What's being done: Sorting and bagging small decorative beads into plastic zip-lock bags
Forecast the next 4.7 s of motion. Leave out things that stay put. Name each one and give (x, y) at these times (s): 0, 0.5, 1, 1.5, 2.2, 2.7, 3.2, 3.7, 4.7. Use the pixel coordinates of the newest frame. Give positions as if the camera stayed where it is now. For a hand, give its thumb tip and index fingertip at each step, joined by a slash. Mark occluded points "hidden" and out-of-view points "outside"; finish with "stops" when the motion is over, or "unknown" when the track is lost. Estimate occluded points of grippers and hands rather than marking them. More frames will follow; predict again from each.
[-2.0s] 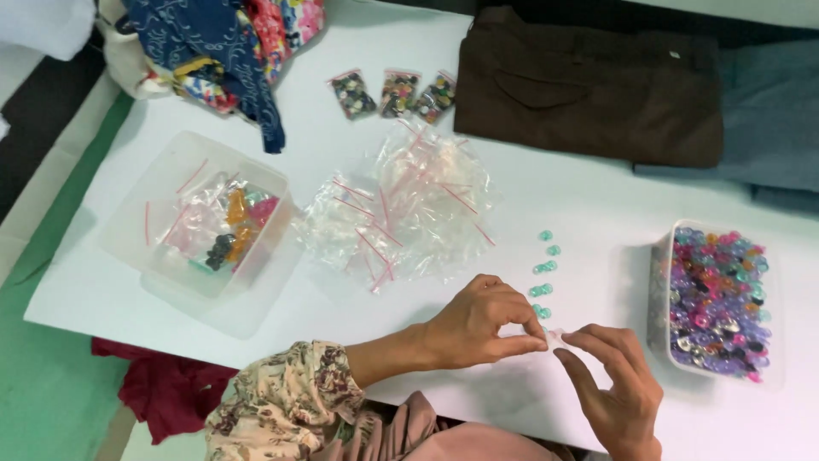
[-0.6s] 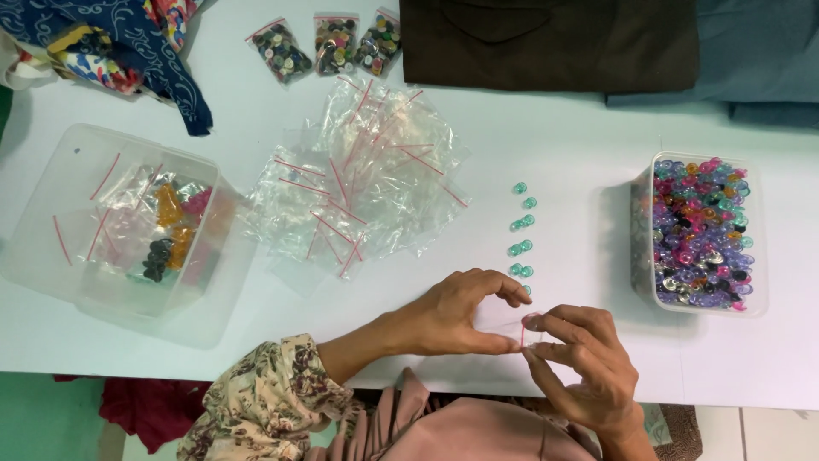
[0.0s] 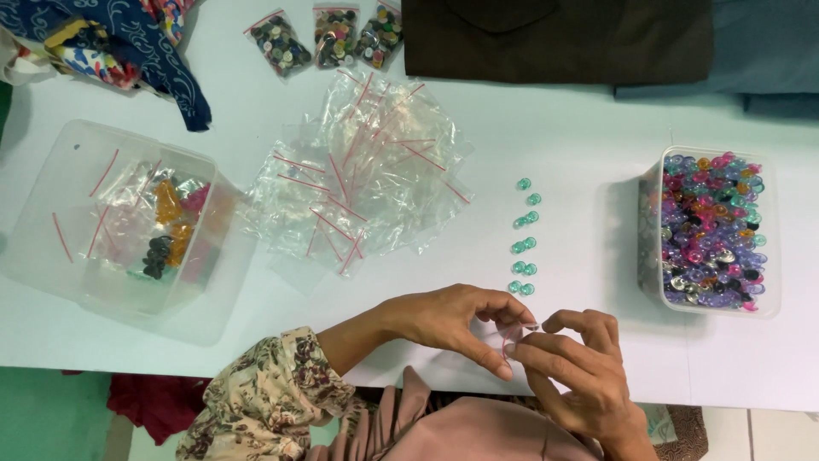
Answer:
small clear zip-lock bag with red seal: (504, 337) (495, 294) (498, 295) stops
small cluster of teal beads: (523, 268) (523, 268) (523, 268) (523, 268) (523, 268) (524, 278) (524, 290) (524, 304) hidden
left hand: (504, 374)/(532, 332) (497, 326)/(512, 279) (499, 329)/(512, 285) (500, 330)/(514, 283) (500, 335)/(515, 286) stops
right hand: (530, 351)/(513, 353) (527, 305)/(533, 284) (524, 298)/(523, 284) (534, 301)/(537, 283) (542, 279)/(546, 259) (525, 282)/(514, 272) (526, 282)/(518, 270) (522, 315)/(523, 289) (523, 253)/(517, 243)

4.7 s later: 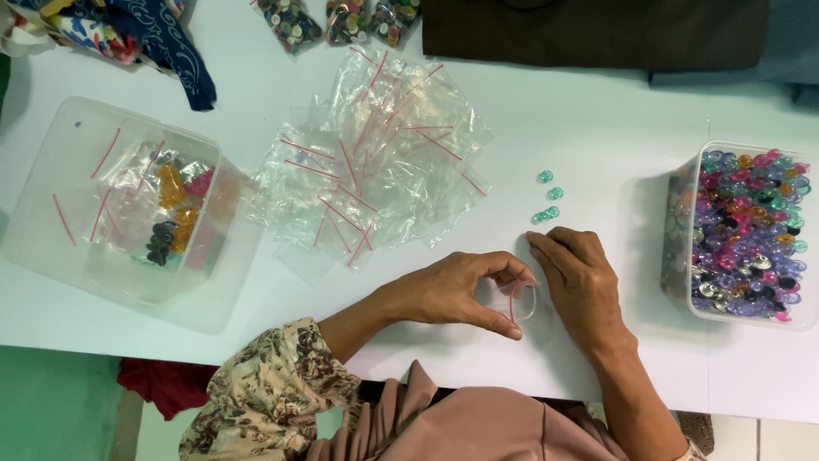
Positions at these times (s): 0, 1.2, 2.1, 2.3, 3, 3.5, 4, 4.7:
small clear zip-lock bag with red seal: (512, 300) (506, 260) (506, 261) (507, 259) (505, 259) (504, 260) (505, 259) (512, 276)
small cluster of teal beads: (545, 214) (545, 214) (555, 224) (557, 226) hidden hidden hidden hidden
small cluster of teal beads: (550, 184) (550, 184) (550, 184) (550, 184) (550, 184) (549, 186) (553, 210) hidden
left hand: (517, 340)/(528, 286) (525, 293)/(522, 235) (522, 293)/(521, 236) (522, 292)/(523, 235) (523, 293)/(520, 236) (522, 294)/(520, 236) (522, 293)/(520, 236) (524, 309)/(540, 259)
right hand: (540, 249)/(534, 238) (576, 234)/(575, 217) (546, 219)/(546, 212) (551, 231)/(552, 217) (566, 201)/(568, 176) (548, 190)/(547, 177) (549, 214)/(546, 202) (545, 269)/(520, 245)

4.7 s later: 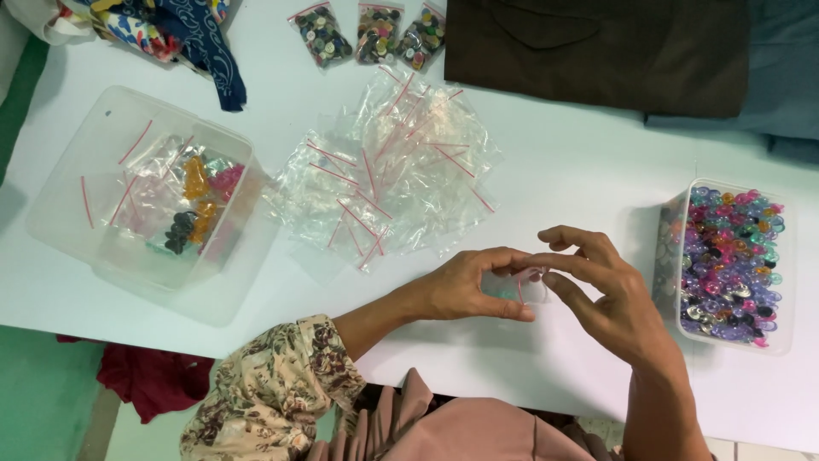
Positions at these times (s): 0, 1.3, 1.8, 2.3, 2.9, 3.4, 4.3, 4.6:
small clear zip-lock bag with red seal: (518, 286) (542, 250) (580, 222) (589, 218) (574, 218) stops
left hand: (530, 316)/(544, 272) (517, 263)/(520, 229) (561, 234)/(558, 229) (563, 250)/(569, 206) (556, 241)/(557, 207) (559, 234)/(549, 231) (562, 221)/(541, 244) (563, 221)/(549, 239)
right hand: (550, 281)/(528, 257) (575, 242)/(576, 238) (572, 229)/(575, 237) (579, 230)/(581, 239) (569, 230)/(569, 234) (580, 227)/(578, 244) (572, 240)/(576, 252) (558, 244)/(563, 245)

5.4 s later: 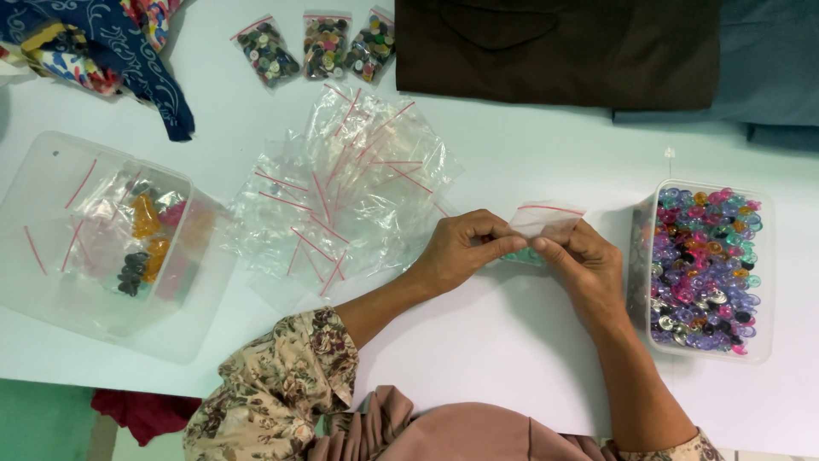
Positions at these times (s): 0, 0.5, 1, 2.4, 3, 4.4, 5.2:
small clear zip-lock bag with red seal: (539, 234) (540, 234) (546, 242) (528, 242) (531, 244) (526, 237) (529, 252)
right hand: (534, 240)/(535, 253) (540, 237)/(541, 240) (561, 230)/(563, 231) (520, 248)/(521, 244) (545, 239)/(549, 235) (539, 238)/(538, 240) (544, 244)/(543, 241)

